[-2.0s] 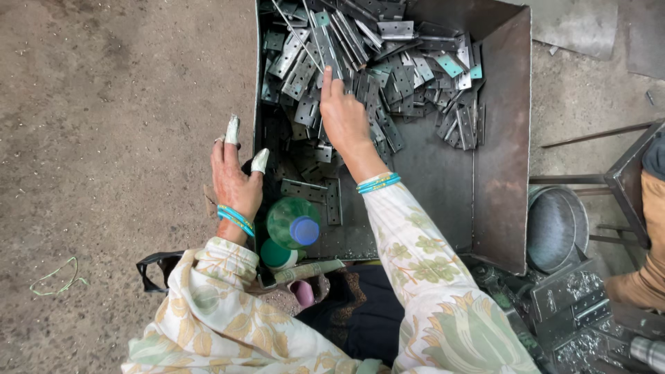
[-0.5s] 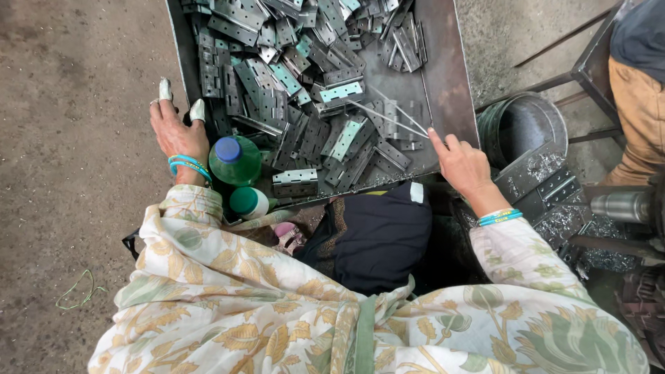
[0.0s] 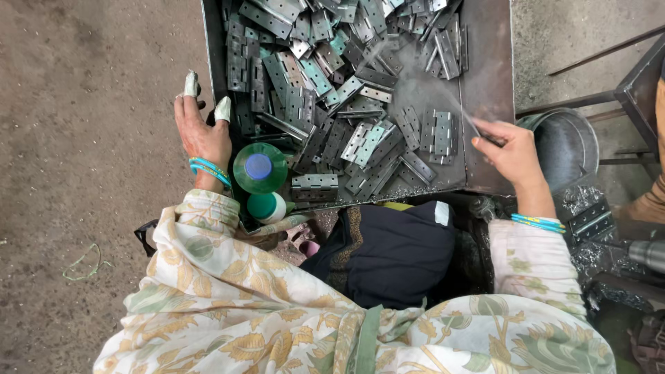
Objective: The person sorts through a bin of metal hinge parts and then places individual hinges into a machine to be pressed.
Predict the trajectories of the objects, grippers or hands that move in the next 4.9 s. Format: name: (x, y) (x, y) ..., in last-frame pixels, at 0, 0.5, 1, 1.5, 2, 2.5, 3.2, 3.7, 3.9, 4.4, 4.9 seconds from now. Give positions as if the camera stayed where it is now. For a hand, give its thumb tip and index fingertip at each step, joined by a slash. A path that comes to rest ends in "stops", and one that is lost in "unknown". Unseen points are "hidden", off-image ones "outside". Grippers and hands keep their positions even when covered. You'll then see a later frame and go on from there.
bent wire tongs: (449, 99) (275, 7) (270, 31) (319, 63) (450, 103) (380, 35) (290, 52) (340, 80) (393, 96) (349, 81) (289, 65)
left hand: (226, 107)/(194, 86) (222, 103)/(189, 76) (221, 103)/(188, 75) (223, 103)/(194, 82) (220, 100)/(192, 75) (226, 103)/(196, 76) (227, 100)/(197, 75) (225, 100)/(197, 75) (226, 97)/(196, 74) (228, 96)/(198, 73) (218, 97)/(188, 69)
right hand: (472, 140)/(470, 117) (323, 70)/(309, 32) (314, 73)/(309, 52) (356, 101)/(354, 85) (467, 148)/(472, 128) (406, 87)/(403, 53) (334, 100)/(319, 69) (378, 115)/(377, 97) (417, 138)/(418, 132) (382, 132)/(381, 97) (330, 115)/(312, 80)

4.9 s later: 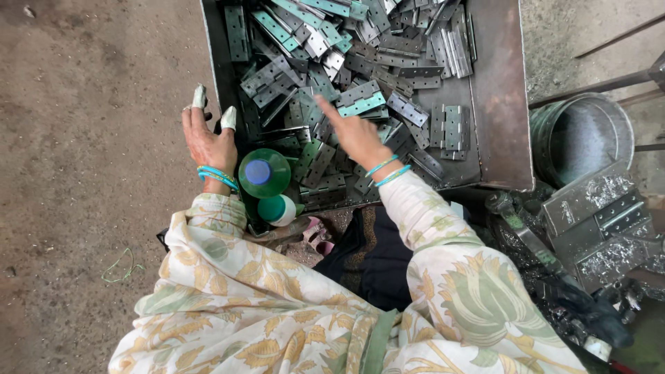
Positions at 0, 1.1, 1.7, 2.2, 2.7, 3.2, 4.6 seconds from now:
bent wire tongs: (296, 83) (295, 139) (455, 110) (298, 89) (336, 98) (435, 123) (405, 121)
left hand: (229, 119)/(201, 96) (233, 111)/(200, 92) (237, 111)/(207, 94) (239, 108)/(210, 91) (239, 111)/(209, 90) (238, 108)/(212, 91) (240, 105)/(215, 86)
right hand: (339, 128)/(318, 96) (350, 170)/(330, 144) (497, 149)/(485, 119) (339, 129)/(326, 101) (384, 137)/(370, 109) (467, 167)/(468, 138) (441, 177)/(436, 149)

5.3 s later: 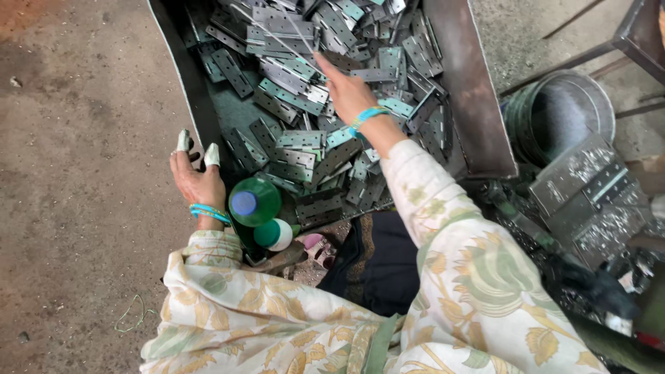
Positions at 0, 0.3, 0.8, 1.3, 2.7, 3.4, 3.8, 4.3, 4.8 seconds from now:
bent wire tongs: (291, 39) (281, 45) (408, 114) (469, 155) (508, 112) stops
steel hinge: hidden hidden hidden hidden (429, 162) (461, 226) (500, 303) outside outside
left hand: (214, 150)/(185, 135) (212, 149)/(181, 135) (212, 141)/(183, 125) (210, 134)/(182, 118) (200, 142)/(172, 129) (301, 115)/(278, 92) (408, 166)/(396, 135) (515, 278)/(541, 254) (422, 203)/(429, 190)
right hand: (329, 85)/(318, 52) (322, 87)/(308, 63) (435, 155)/(426, 125) (472, 185)/(482, 156) (442, 169)/(450, 167) (479, 247)/(472, 247) (501, 328)/(498, 327) outside outside

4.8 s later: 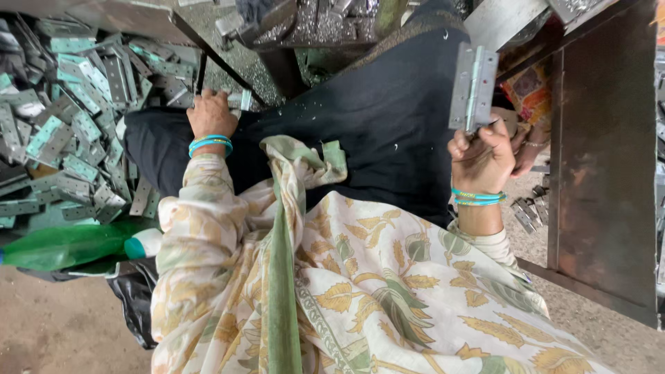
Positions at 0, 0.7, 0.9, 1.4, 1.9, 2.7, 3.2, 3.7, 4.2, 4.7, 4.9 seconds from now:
steel hinge: (473, 88) (471, 116) (468, 114) (468, 110) (453, 96) (341, 57) (233, 39) (243, 6) outside outside outside
machine lever with black grip: (255, 10) (255, 10) (255, 10) (255, 10) (255, 10) (255, 10) (255, 10) (258, 33) (250, 18) (302, 84) (315, 114)
left hand: (232, 112)/(224, 98) (184, 64)/(180, 54) (163, 45)/(157, 38) (223, 84)/(223, 81) (198, 44)/(187, 30) (256, 66)/(238, 34) (227, 55)/(186, 17) (227, 19)/outside (254, 29)/(244, 7) (255, 12)/(252, 5) (255, 15)/(250, 5)
right hand: (487, 131)/(486, 121) (497, 153)/(495, 139) (495, 151)/(494, 138) (493, 150)/(487, 137) (482, 132)/(476, 122) (374, 94)/(369, 85) (271, 72)/(265, 72) (257, 37)/outside (249, 29)/outside (305, 103)/(310, 72) (315, 132)/(323, 103)

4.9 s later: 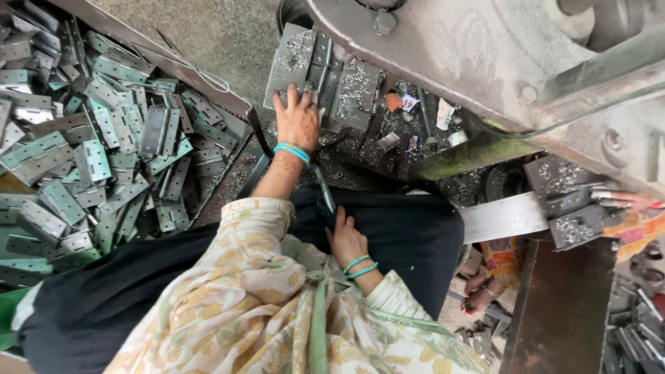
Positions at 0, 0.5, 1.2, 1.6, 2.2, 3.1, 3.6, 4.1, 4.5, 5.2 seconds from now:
steel hinge: (321, 83) (325, 76) (328, 64) (330, 70) (320, 109) (321, 106) (320, 89) (321, 82) (326, 77) (327, 69)
machine lever with black grip: (330, 213) (329, 212) (336, 202) (332, 211) (336, 191) (339, 149) (331, 142) (333, 209) (340, 204) (333, 217)
left hand: (314, 117)/(311, 106) (315, 106)/(315, 94) (320, 91)/(319, 79) (323, 86)/(324, 70) (306, 143)/(307, 123) (301, 115)/(295, 92) (311, 121)/(308, 106) (314, 113)/(313, 101) (317, 100)/(319, 85) (318, 95)/(318, 84)
right hand: (326, 231)/(341, 207) (324, 229)/(339, 200) (331, 219)/(345, 187) (326, 229)/(339, 195) (330, 206)/(342, 173) (350, 116)/(351, 106) (336, 133)/(334, 109) (330, 225)/(343, 197) (334, 217)/(346, 189) (326, 230)/(340, 200)

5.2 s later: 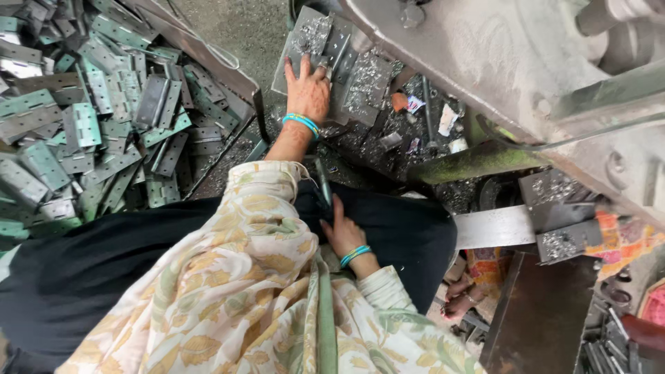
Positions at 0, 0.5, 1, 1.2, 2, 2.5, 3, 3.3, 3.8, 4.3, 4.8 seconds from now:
steel hinge: (338, 57) (332, 45) (340, 41) (340, 41) (340, 41) (340, 41) (340, 41) (340, 41) hidden hidden hidden
steel hinge: (159, 102) (159, 102) (159, 102) (141, 103) (288, 129) (330, 90) (329, 81) (333, 78) (338, 60) (338, 46) (338, 46)
machine lever with black grip: (328, 208) (323, 209) (341, 192) (331, 195) (340, 192) (344, 189) (331, 206) (341, 197) (340, 186) (338, 186) (337, 197)
left hand: (325, 83)/(326, 71) (325, 74)/(326, 59) (233, 117)/(226, 94) (180, 126)/(176, 114) (280, 109)/(276, 76) (323, 106)/(322, 87) (320, 102)/(320, 90) (321, 100)/(324, 86) (326, 79)/(328, 66) (330, 76)/(330, 63) (328, 75)/(329, 61)
right hand: (321, 220)/(337, 191) (315, 222)/(332, 191) (333, 197)/(345, 171) (326, 202)/(336, 176) (335, 200)/(345, 173) (337, 197)/(350, 168) (324, 217)/(340, 189) (334, 208)/(350, 180) (335, 200)/(349, 173) (333, 200)/(348, 172) (329, 208)/(343, 178)

